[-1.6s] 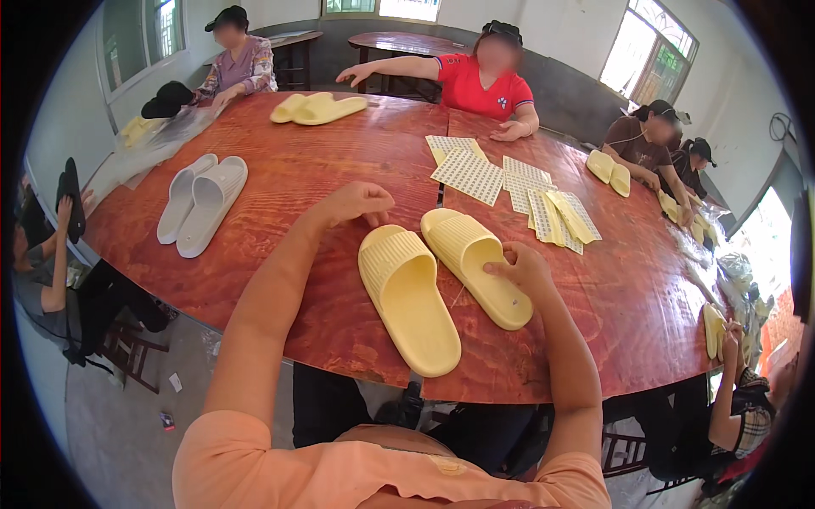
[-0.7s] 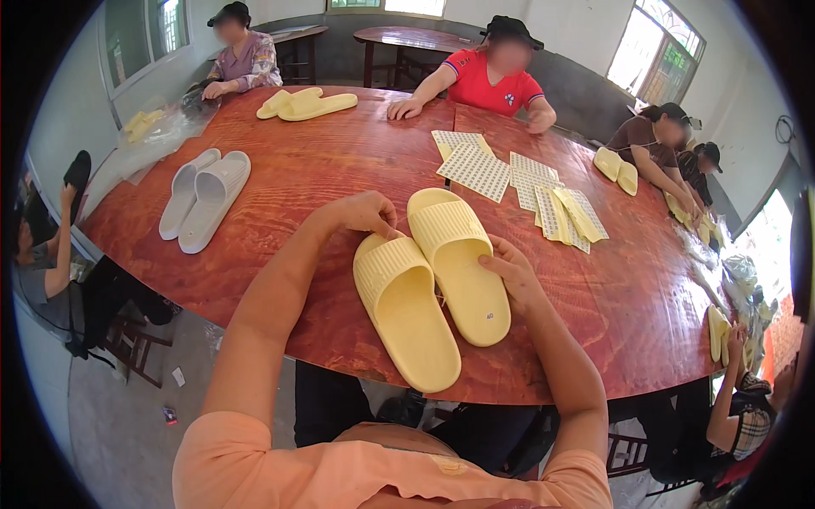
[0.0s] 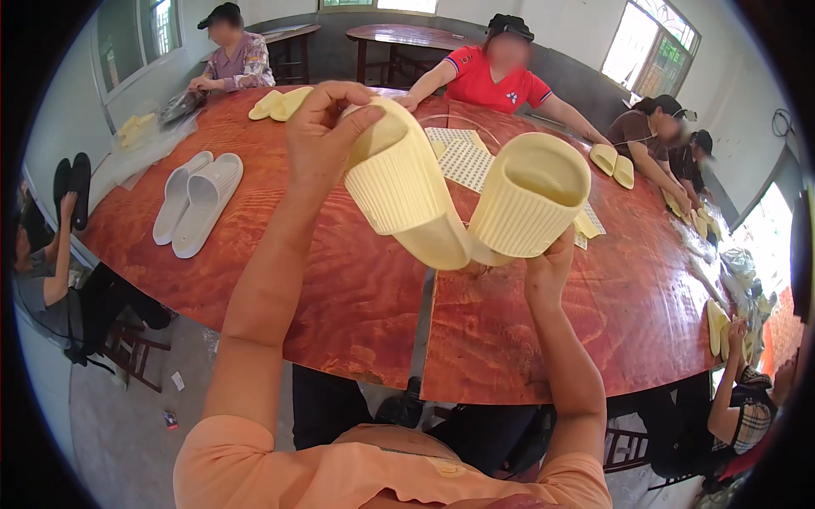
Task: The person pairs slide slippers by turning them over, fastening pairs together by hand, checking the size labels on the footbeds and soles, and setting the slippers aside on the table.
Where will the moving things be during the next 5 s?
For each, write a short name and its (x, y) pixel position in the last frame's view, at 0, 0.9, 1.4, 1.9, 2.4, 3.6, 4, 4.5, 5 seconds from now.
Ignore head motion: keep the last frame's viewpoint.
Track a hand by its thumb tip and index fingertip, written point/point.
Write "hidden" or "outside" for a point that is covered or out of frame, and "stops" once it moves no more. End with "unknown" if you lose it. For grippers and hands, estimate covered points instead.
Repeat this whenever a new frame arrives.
yellow slide slipper (left foot): (401, 185) (456, 188) (464, 168) (409, 151) (408, 151) (350, 246) (368, 246) (368, 239) (350, 198)
yellow slide slipper (right foot): (528, 197) (522, 190) (527, 197) (519, 186) (523, 187) (415, 282) (418, 318) (422, 307) (454, 218)
left hand: (378, 114)/(367, 101) (459, 202)/(425, 130) (437, 201)/(438, 186) (403, 197)/(407, 175) (401, 199)/(408, 176) (400, 221)/(423, 219) (399, 225)/(421, 220) (394, 216)/(419, 217) (395, 216)/(409, 206)
right hand: (518, 232)/(539, 209) (485, 248)/(493, 223) (494, 240)/(500, 222) (493, 241)/(501, 222) (495, 241)/(503, 221) (468, 271)/(466, 251) (457, 277)/(457, 250) (460, 273)/(459, 247) (463, 264)/(463, 248)

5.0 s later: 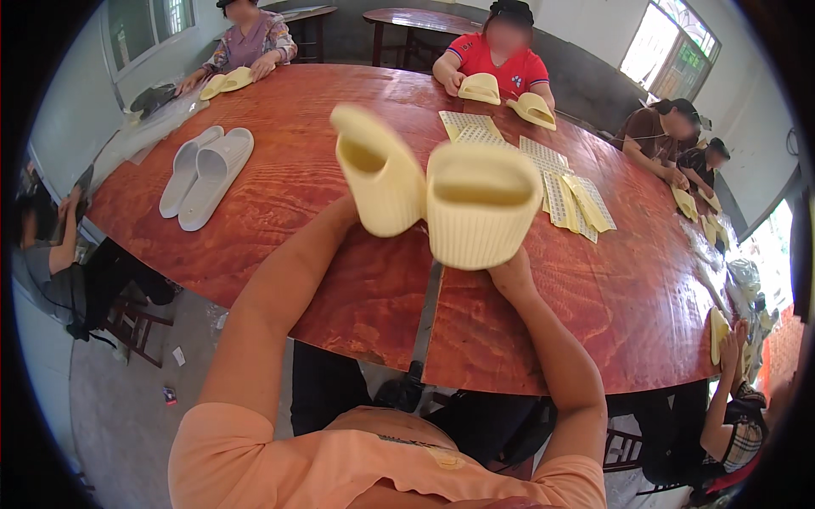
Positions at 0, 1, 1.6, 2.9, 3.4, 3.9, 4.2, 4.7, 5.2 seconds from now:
yellow slide slipper (left foot): (379, 176) (452, 159) (434, 174) (391, 196) (390, 192) (396, 208) stops
yellow slide slipper (right foot): (481, 204) (508, 193) (494, 202) (429, 221) (429, 220) (435, 221) stops
left hand: (423, 197)/(437, 188) (434, 181)/(446, 177) (402, 191)/(416, 186) (417, 222)/(403, 184) (420, 213)/(406, 178) (401, 210)/(385, 186) outside outside (413, 237)/(393, 209)
right hand: (486, 251)/(487, 235) (496, 237)/(499, 220) (490, 237)/(497, 212) (450, 290)/(458, 244) (450, 288)/(457, 250) stops

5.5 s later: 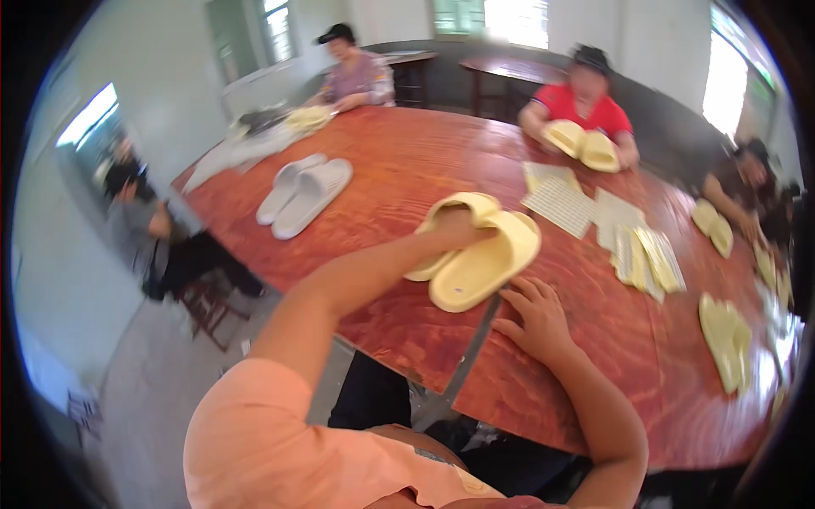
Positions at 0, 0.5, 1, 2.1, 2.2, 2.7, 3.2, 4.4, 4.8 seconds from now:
yellow slide slipper (left foot): (448, 223) (410, 227) (296, 211) (288, 195) stops
yellow slide slipper (right foot): (486, 261) (435, 271) (322, 221) (312, 208) stops
pair of yellow slide slippers: (727, 341) (727, 341) (727, 341) (726, 326) (723, 325) (663, 311) (536, 328) (457, 338) (455, 324)
left hand: (494, 237)/(479, 227) (430, 247)/(422, 231) (304, 199)/(295, 197) (412, 210)/(404, 190) (431, 209)/(421, 189) (439, 210)/(427, 189) (440, 209)/(428, 190) unknown
right hand: (498, 325)/(507, 292) (503, 324)/(508, 293) (749, 411)/(762, 400) (714, 358)/(727, 357) (712, 360)/(722, 358) (675, 388)/(682, 383) (558, 417)/(565, 409) (488, 370)/(500, 344) (468, 339)/(467, 294)

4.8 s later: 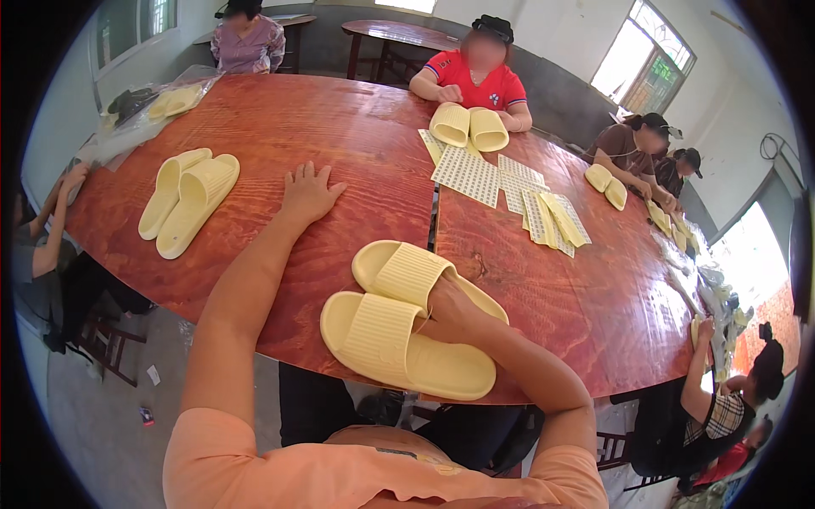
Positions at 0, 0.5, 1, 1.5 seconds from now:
pair of yellow slide slippers: (407, 318) (544, 177) (519, 156) (412, 227)
right hand: (406, 324)/(395, 278) (433, 182)/(434, 138) (501, 138)/(505, 111) (400, 219)/(418, 198)

